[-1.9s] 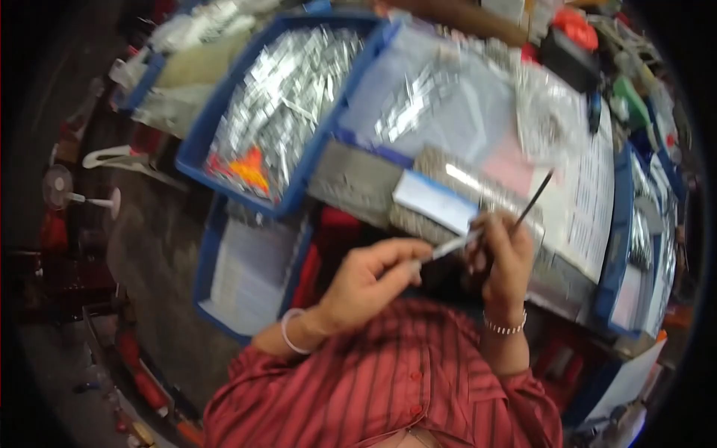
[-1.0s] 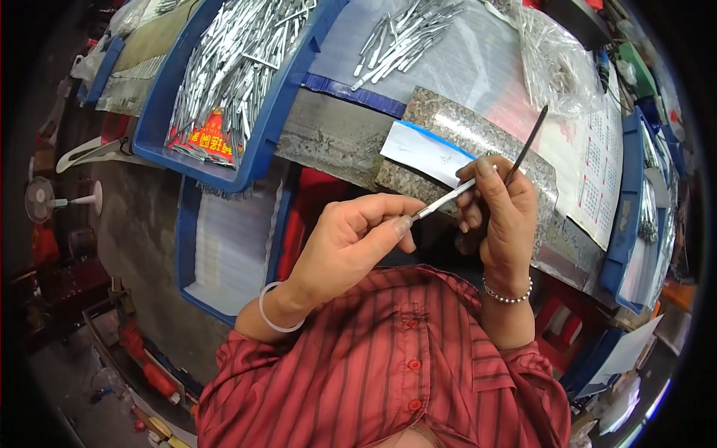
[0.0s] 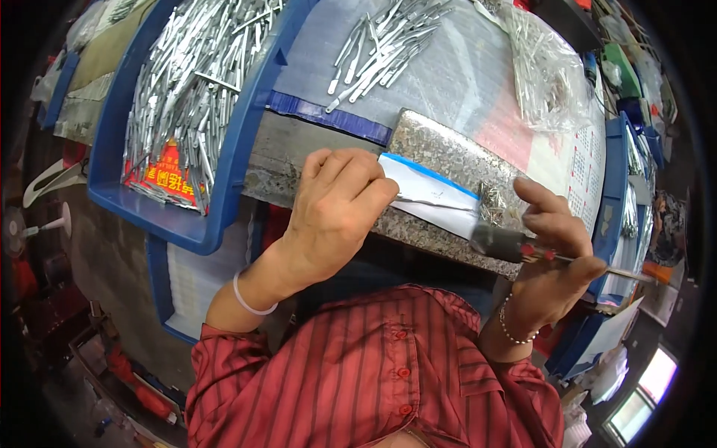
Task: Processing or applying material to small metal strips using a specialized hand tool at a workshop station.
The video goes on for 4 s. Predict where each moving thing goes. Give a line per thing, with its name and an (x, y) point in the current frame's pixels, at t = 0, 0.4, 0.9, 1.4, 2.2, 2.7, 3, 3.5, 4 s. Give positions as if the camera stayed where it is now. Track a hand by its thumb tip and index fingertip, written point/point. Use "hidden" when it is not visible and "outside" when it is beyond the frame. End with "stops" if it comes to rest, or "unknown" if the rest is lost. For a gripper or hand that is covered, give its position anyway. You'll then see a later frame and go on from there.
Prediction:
dark-handled screwdriver: (540, 253) (476, 230) (526, 230) (536, 279) (445, 283) (473, 323) (502, 304) (485, 294) hidden
thin silver metal strip: (426, 203) (404, 195) (423, 198) (302, 274) hidden hidden hidden hidden hidden
left hand: (381, 198)/(386, 189) (386, 206)/(395, 191) (382, 203)/(389, 188) (272, 291)/(267, 289) (205, 258)/(200, 247) unknown
right hand: (605, 274)/(529, 212) (408, 221)/(422, 189) (487, 207)/(480, 195) (544, 271)/(513, 261) (410, 288)/(397, 288) (437, 325)/(431, 318) (457, 301)/(446, 293) (461, 295)/(452, 288) outside

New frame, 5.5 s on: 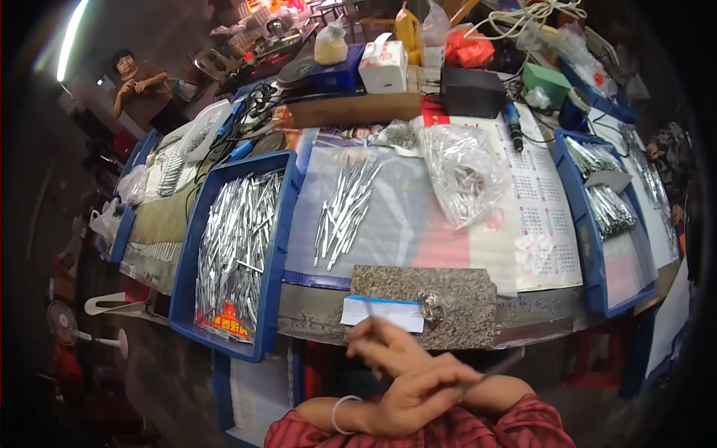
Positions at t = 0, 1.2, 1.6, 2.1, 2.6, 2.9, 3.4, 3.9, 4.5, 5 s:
dark-handled screwdriver: (375, 327) (461, 183) (475, 176) (504, 292) (460, 332) (455, 354) (446, 365) (420, 381) (411, 393) (396, 389)
thin silver metal strip: (493, 371) (481, 431) (403, 360) (420, 361) (402, 368) (398, 366) (392, 356) (386, 348) (381, 354) (371, 359)
clear plastic sleeve: hidden hidden hidden (463, 312) (417, 346) (402, 349) (392, 349) hidden hidden hidden
left hand: (453, 398)/(471, 377) (431, 447)/(462, 441) (371, 363)/(373, 356) (396, 351)/(402, 341) (387, 352)/(392, 344) (382, 346)/(387, 338) (368, 335)/(376, 328) (371, 337)/(377, 332) (364, 350)/(374, 347) (358, 361)/(364, 361)
right hand: (359, 344)/(355, 342) (468, 195)/(468, 192) (479, 190)/(479, 186) (455, 321)/(454, 310) (421, 351)/(426, 337) (417, 361)/(414, 347) (413, 360)/(404, 349) (399, 368)/(389, 352) (404, 367)/(391, 355) (391, 364)/(381, 357)

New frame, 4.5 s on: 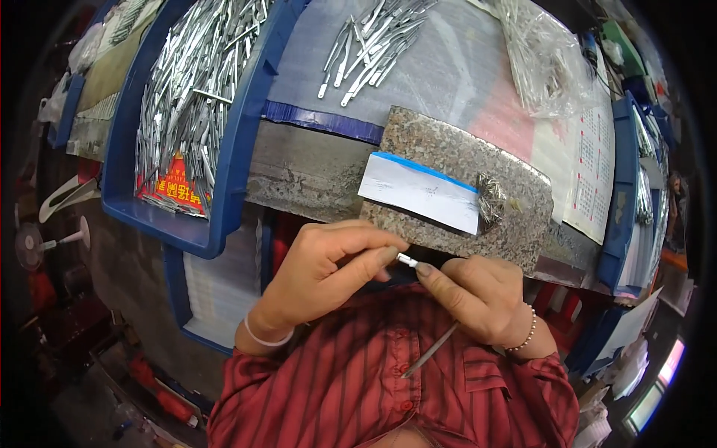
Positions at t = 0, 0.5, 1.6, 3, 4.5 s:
dark-handled screwdriver: (448, 333) (428, 323) (519, 177) (569, 259) (484, 261)
thin silver metal strip: (410, 262) (393, 267) (395, 201) (424, 205) (395, 195)
left hand: (384, 252)/(399, 247) (374, 270)/(378, 267) (354, 219)/(356, 211) (383, 209)/(395, 189) (370, 198)/(373, 189)
right hand: (437, 286)/(428, 269) (421, 278)/(412, 268) (476, 178)/(450, 187) (603, 268)/(532, 232) (412, 213)/(422, 202)

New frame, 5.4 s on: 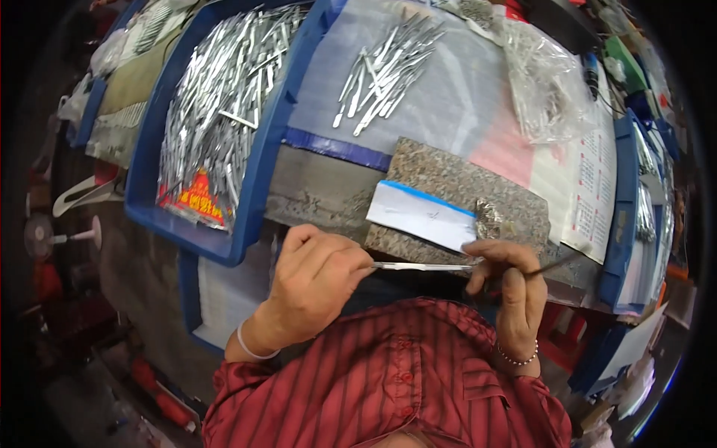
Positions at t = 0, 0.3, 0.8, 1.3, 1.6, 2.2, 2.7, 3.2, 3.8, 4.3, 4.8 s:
dark-handled screwdriver: (524, 277) (506, 273) (497, 281) (482, 277) (468, 260) (480, 274) (474, 283) (506, 271) (550, 258) (526, 231) (528, 240)
thin silver metal strip: (414, 267) (416, 280) (414, 287) (411, 283) (398, 280) (406, 288) (392, 296) (417, 272) (427, 220) (432, 228) (443, 231)
left hand: (362, 266)/(365, 259) (371, 284)/(374, 279) (375, 289)/(379, 283) (381, 288)/(381, 278) (375, 287)/(376, 278) (376, 297)/(379, 289) (361, 294)/(372, 286) (385, 279)/(387, 265) (388, 221)/(396, 207) (392, 231)/(404, 213) (402, 238)/(413, 218)
right hand: (513, 269)/(486, 257) (461, 285)/(463, 274) (453, 290)/(455, 282) (440, 287)/(442, 282) (434, 279)/(435, 278) (442, 286)/(444, 284) (432, 291)/(433, 285) (460, 273)/(460, 268) (522, 240)/(516, 229) (499, 237)/(509, 217) (500, 244)/(508, 241)

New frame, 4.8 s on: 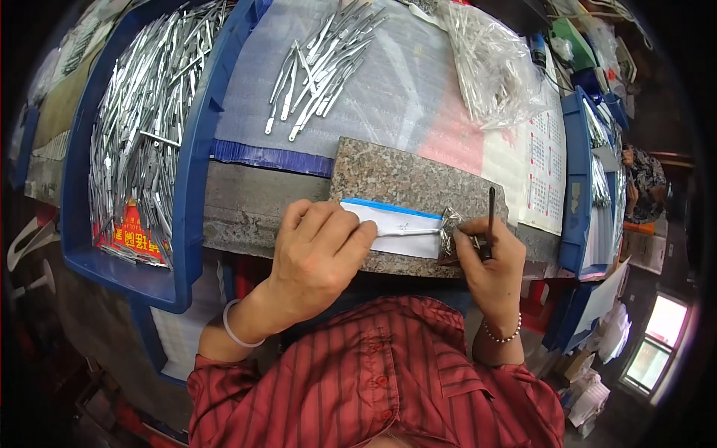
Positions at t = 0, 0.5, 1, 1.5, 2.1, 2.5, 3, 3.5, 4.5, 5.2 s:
dark-handled screwdriver: (490, 230) (538, 292) (420, 267) (519, 256) (538, 289) (471, 303) (390, 316) (383, 331) (478, 263) (456, 312)
thin silver metal strip: (401, 234) (383, 234) (355, 231) (377, 232) (375, 234) (292, 307) hidden hidden hidden hidden
left hand: (357, 247)/(366, 225) (342, 240)/(345, 227) (333, 243)/(337, 225) (332, 239)/(335, 226) (322, 245)/(324, 237) (251, 323)/(243, 323) (164, 270)/(163, 270) (277, 315)/(270, 312) (395, 262)/(391, 258) (425, 318)/(436, 311)
right hand: (461, 237)/(469, 233) (535, 282)/(484, 249) (390, 283)/(390, 247) (566, 287)/(495, 222) (556, 294)/(503, 270) (443, 303)/(426, 307) (365, 323)/(362, 319) (370, 339)/(362, 334) (441, 284)/(428, 267) (463, 301)/(456, 283)

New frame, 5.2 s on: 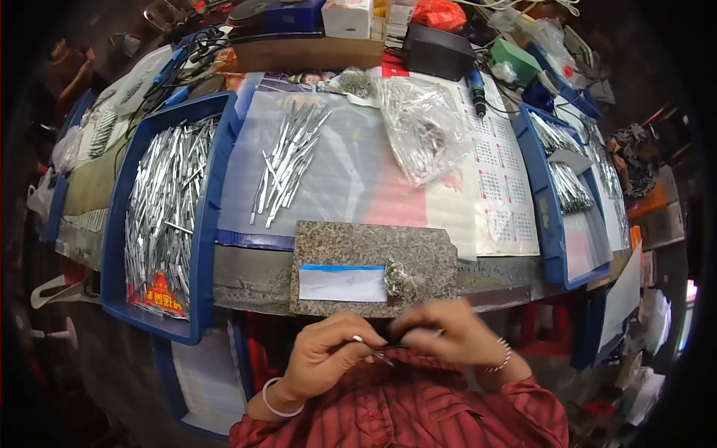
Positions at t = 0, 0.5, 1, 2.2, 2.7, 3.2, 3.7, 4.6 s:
dark-handled screwdriver: (406, 343) (424, 136) (490, 240) (420, 343) (384, 366) (374, 387) (369, 356) (377, 314)
thin silver metal strip: (373, 351) (333, 347) (354, 332) (364, 325) (347, 321) (343, 351) (317, 331) (302, 297)
clear plastic sleeve: hidden hidden (424, 237) (366, 318) hidden hidden hidden hidden
left hand: (365, 346)/(377, 340) (327, 340)/(331, 332) (344, 317)/(352, 311) (336, 304)/(356, 298) (326, 305)/(342, 303) (324, 350)/(335, 346) (287, 337)/(299, 339) (276, 305)/(281, 305)
right hand: (410, 333)/(402, 319) (437, 148)/(437, 141) (451, 244)/(451, 233) (387, 332)/(377, 315) (369, 348)/(358, 323) (370, 361)/(359, 350) (347, 340)/(336, 316) (315, 307)/(325, 288)

